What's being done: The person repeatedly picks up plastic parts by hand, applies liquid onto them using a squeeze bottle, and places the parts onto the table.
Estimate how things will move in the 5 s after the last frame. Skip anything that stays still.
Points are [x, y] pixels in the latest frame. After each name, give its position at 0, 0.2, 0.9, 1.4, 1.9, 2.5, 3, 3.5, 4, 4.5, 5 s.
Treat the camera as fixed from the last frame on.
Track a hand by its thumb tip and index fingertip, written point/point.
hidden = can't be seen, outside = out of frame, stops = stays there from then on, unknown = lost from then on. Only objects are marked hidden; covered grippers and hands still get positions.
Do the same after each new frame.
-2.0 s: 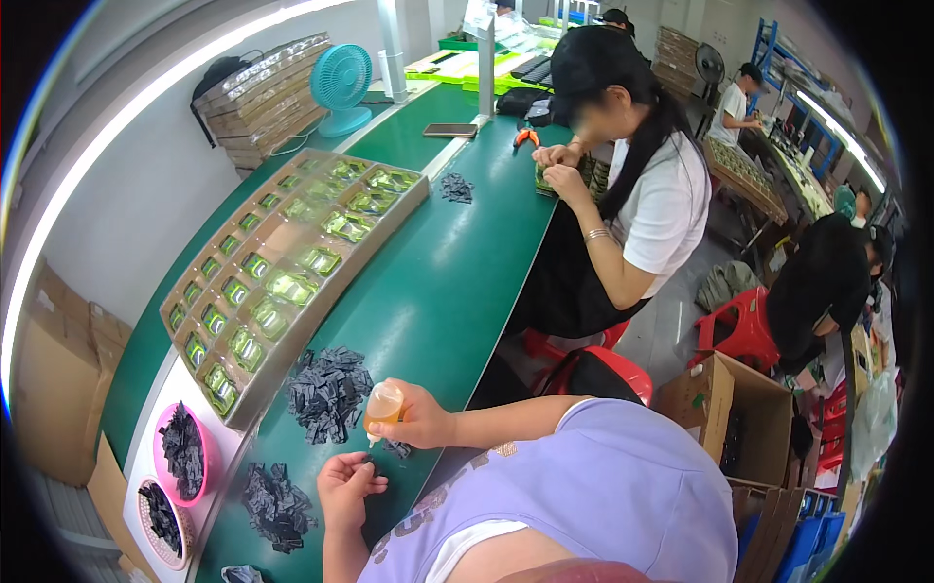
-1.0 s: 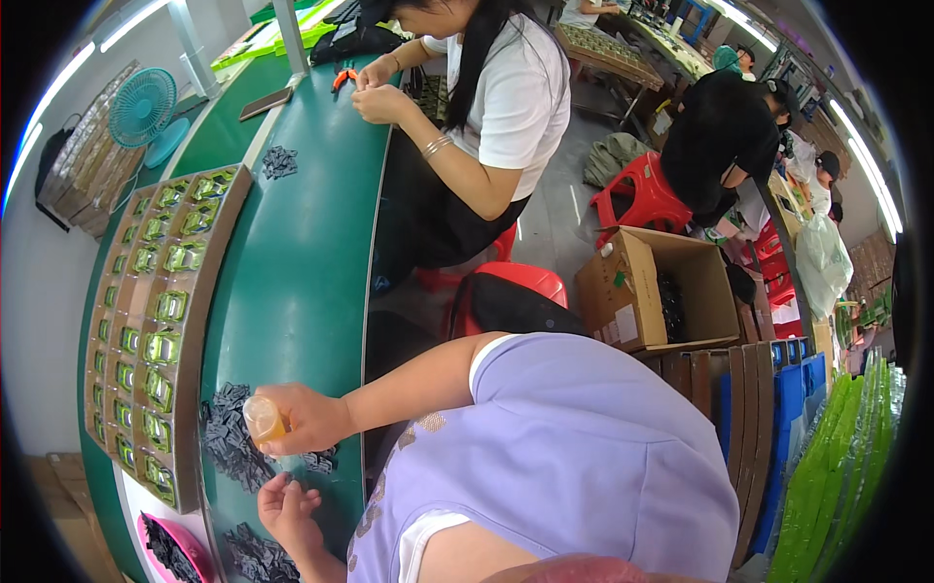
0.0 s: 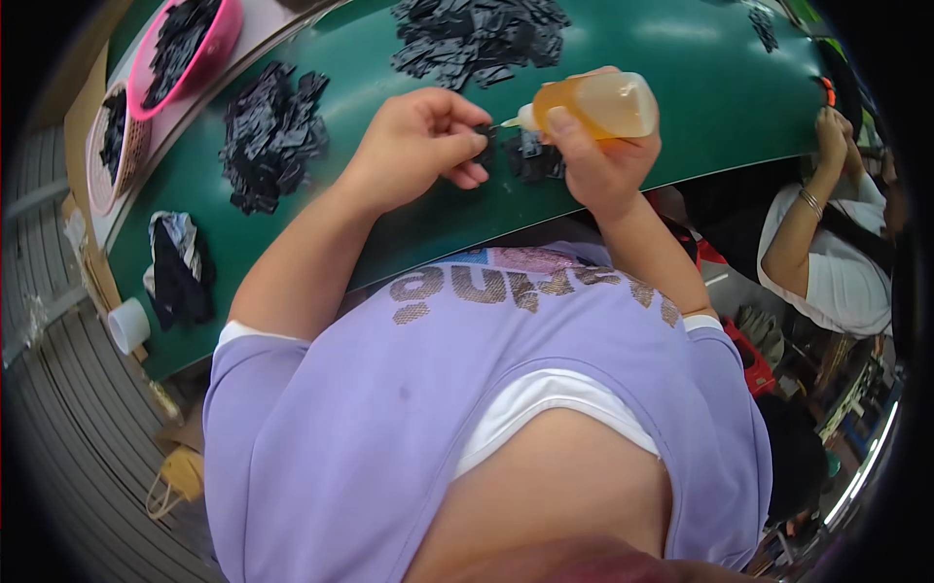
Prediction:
squeeze bottle of amber liquid: [591, 108] [583, 105] [578, 105] [579, 115] [572, 120] [638, 98] [681, 127] [688, 132] [687, 132] [691, 126] [652, 106]
flat black plastic part: hidden hidden hidden hidden hidden hidden hidden hidden [313, 85] [430, 65] [497, 129]
right hand: [550, 115]/[572, 96] [542, 115]/[561, 92] [543, 114]/[561, 91] [542, 128]/[560, 98] [534, 133]/[556, 109] [613, 100]/[609, 75] [672, 123]/[667, 107] [677, 127]/[680, 108] [679, 128]/[676, 108] [688, 123]/[676, 104] [631, 106]/[629, 80]

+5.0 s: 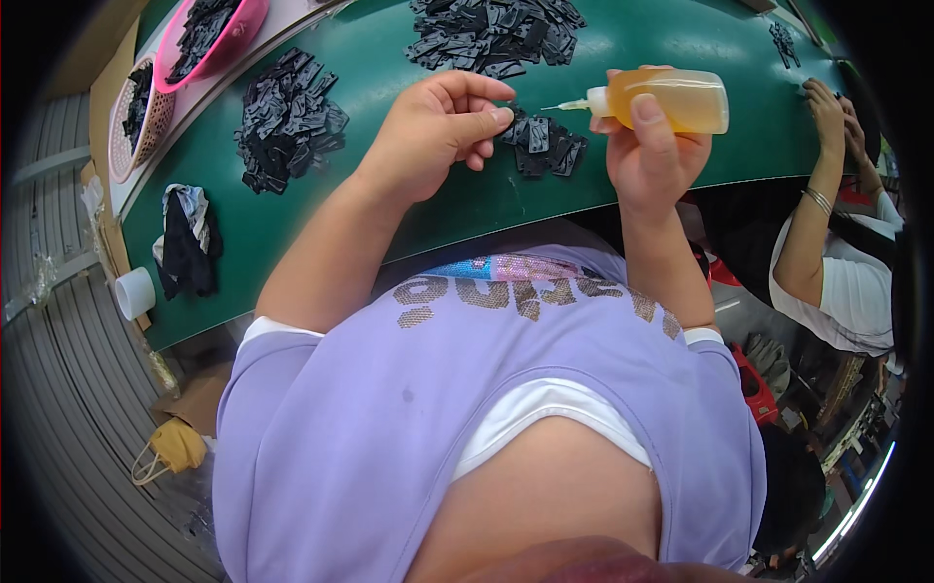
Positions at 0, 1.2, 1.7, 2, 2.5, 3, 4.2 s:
squeeze bottle of amber liquid: [664, 102] [647, 100] [612, 115] [609, 114] [669, 98] [680, 109] [619, 108]
left hand: [507, 112]/[508, 102] [511, 118]/[509, 109] [516, 118]/[512, 111] [515, 116]/[513, 113] [510, 117]/[507, 110] [392, 70]/[370, 56] [513, 132]/[512, 120]
right hand: [642, 101]/[641, 75] [616, 97]/[628, 79] [575, 118]/[591, 95] [571, 120]/[587, 98] [644, 95]/[643, 75] [670, 105]/[665, 80] [582, 108]/[599, 94]

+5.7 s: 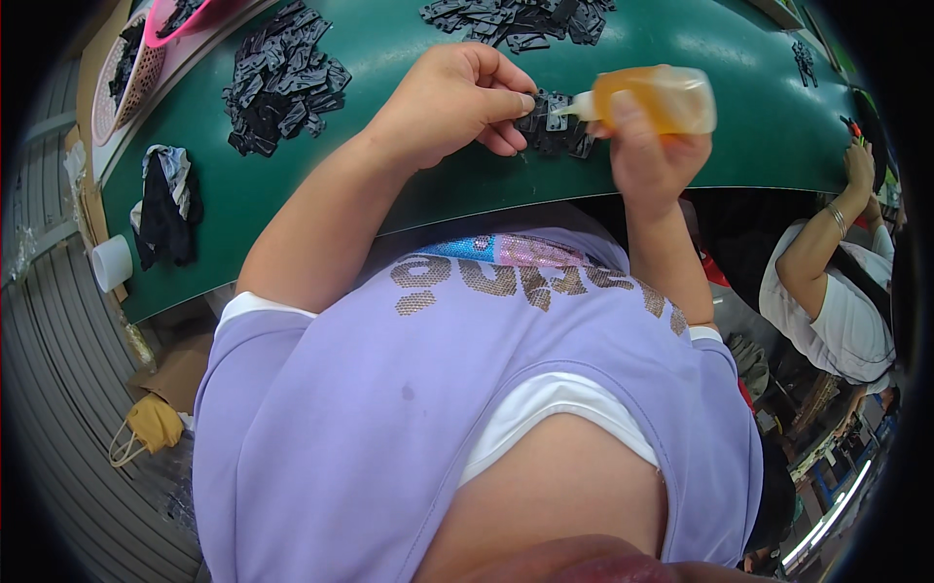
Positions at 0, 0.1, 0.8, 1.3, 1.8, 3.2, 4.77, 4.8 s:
squeeze bottle of amber liquid: [652, 101] [694, 96] [766, 189] [798, 185] [790, 185] [764, 142] [744, 132] [744, 133]
left hand: [531, 100]/[530, 93] [532, 102]/[530, 94] [622, 159]/[650, 134] [742, 90]/[750, 72] [690, 105]/[696, 87] [661, 107]/[661, 99] [653, 103]/[648, 92] [652, 103]/[648, 92]
right hand: [617, 101]/[631, 79] [669, 89]/[667, 74] [760, 181]/[763, 167] [796, 178]/[798, 166] [785, 174]/[789, 164] [757, 132]/[759, 114] [724, 114]/[732, 113] [724, 114]/[732, 113]

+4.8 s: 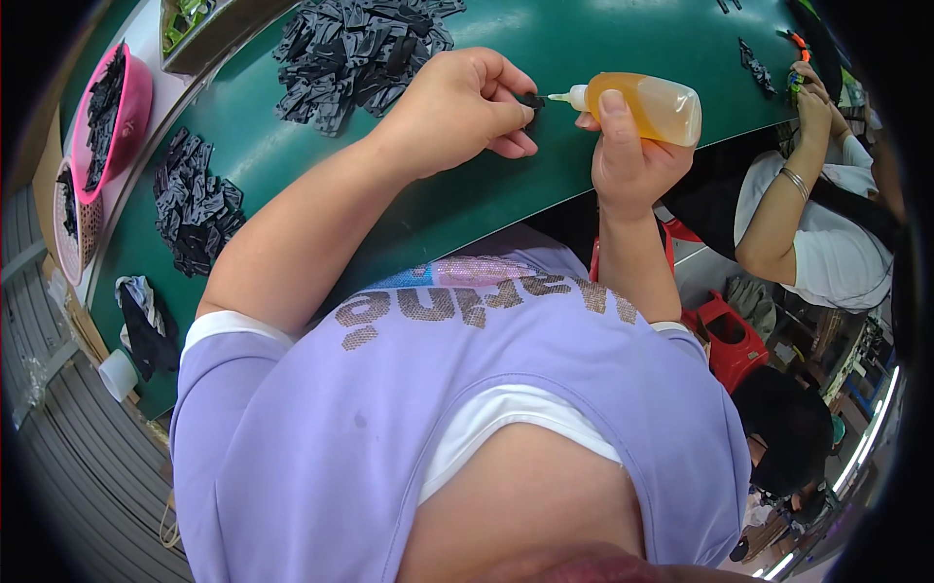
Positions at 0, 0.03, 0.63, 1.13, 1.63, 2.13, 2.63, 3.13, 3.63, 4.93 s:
squeeze bottle of amber liquid: [641, 108] [641, 108] [645, 116] [638, 118] [709, 120] [700, 116] [666, 121] [656, 116] [669, 123] [696, 119]
flat black plastic part: [530, 105] [530, 105] [529, 106] [530, 106] [557, 77] [566, 64] stops
flat black plastic part: hidden hidden hidden hidden hidden hidden [543, 112] [543, 114] [543, 117] [578, 89]
left hand: [529, 110]/[528, 95] [529, 110]/[528, 95] [530, 105]/[528, 92] [530, 106]/[527, 93] [553, 86]/[547, 54] [460, 4]/outside [543, 123]/[542, 103] unknown
right hand: [609, 95]/[622, 89] [609, 95]/[623, 89] [617, 107]/[623, 97] [606, 111]/[618, 102] [705, 108]/[699, 94] [687, 104]/[688, 90] [642, 109]/[643, 102] [630, 105]/[635, 92] [649, 114]/[651, 103] [693, 110]/[686, 94]

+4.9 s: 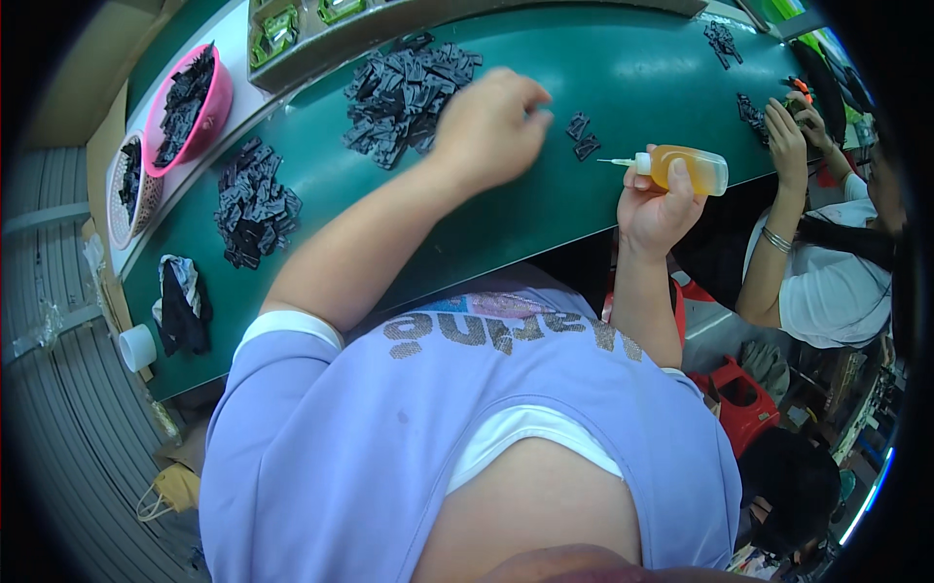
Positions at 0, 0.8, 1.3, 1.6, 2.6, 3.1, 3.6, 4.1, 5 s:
squeeze bottle of amber liquid: [686, 171] [670, 168] [663, 175] [640, 178] [636, 189] [631, 181] [667, 181] [686, 186] [669, 169]
flat black plastic part: hidden hidden [545, 172] [550, 181] [549, 179] [547, 172] [539, 180] [588, 139] [588, 139]
left hand: [540, 118]/[539, 93] [478, 45]/[473, 51] [548, 179]/[550, 161] [549, 184]/[549, 171] [549, 177]/[547, 168] [552, 171]/[549, 162] [535, 177]/[534, 167] [542, 111]/[527, 90] [563, 166]/[571, 165]
right hand: [683, 162]/[678, 149] [655, 161]/[659, 154] [644, 169]/[645, 155] [617, 172]/[626, 163] [619, 182]/[620, 173] [605, 176]/[616, 168] [652, 174]/[657, 163] [672, 180]/[677, 164] [656, 161]/[655, 144]

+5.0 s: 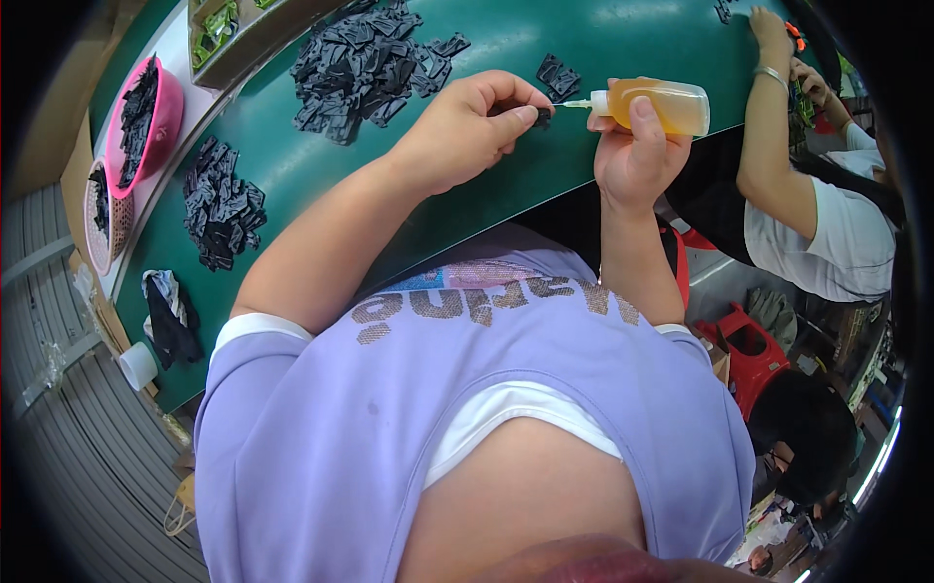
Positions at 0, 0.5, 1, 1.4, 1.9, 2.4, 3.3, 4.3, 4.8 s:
squeeze bottle of amber liquid: [657, 108] [667, 108] [645, 116] [635, 117] [630, 121] [627, 124] [622, 130] [692, 125] [665, 124]
flat black plastic part: [540, 117] [522, 108] [532, 129] [532, 131] [533, 132] [533, 132] hidden hidden hidden
right hand: [641, 100]/[637, 82] [657, 106]/[650, 83] [621, 110]/[624, 94] [607, 109]/[612, 104] [599, 112]/[612, 105] [590, 116]/[613, 112] [592, 126]/[604, 111] [684, 118]/[676, 103] [651, 120]/[654, 105]

